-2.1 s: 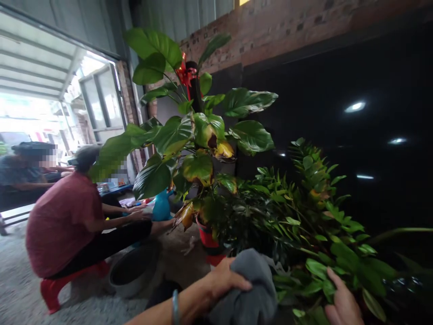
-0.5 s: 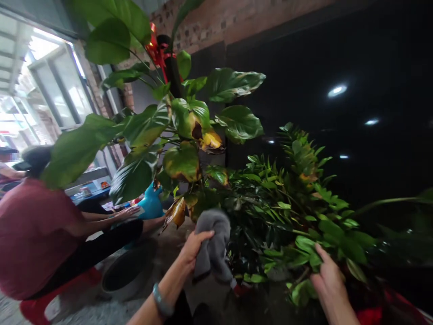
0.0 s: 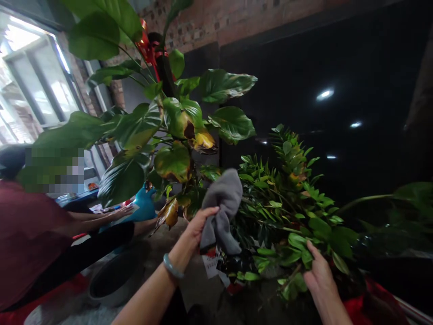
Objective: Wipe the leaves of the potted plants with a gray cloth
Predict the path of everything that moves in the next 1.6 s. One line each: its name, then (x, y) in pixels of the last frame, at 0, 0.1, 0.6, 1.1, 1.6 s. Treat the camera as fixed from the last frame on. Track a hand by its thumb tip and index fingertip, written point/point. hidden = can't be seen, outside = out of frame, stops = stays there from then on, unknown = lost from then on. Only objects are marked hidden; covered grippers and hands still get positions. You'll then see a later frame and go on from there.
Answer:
gray cloth: (222, 209) (225, 245) (233, 221) (259, 198) (264, 209)
leafy stem of small-leaved plant: (299, 246) (300, 246) (302, 247) (301, 249) (300, 254)
left hand: (222, 222)/(224, 219) (224, 244)/(226, 237) (232, 230)/(232, 222) (258, 206)/(256, 200) (260, 209)/(260, 200)

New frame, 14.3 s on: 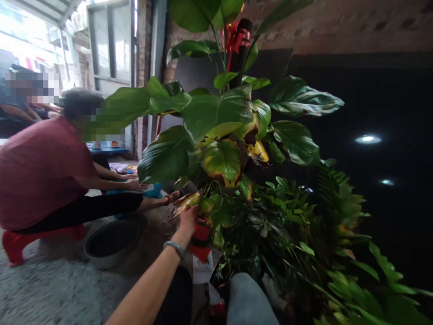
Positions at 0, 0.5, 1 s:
left hand: (199, 203)/(197, 204) (211, 218)/(210, 218) (216, 214)/(216, 215)

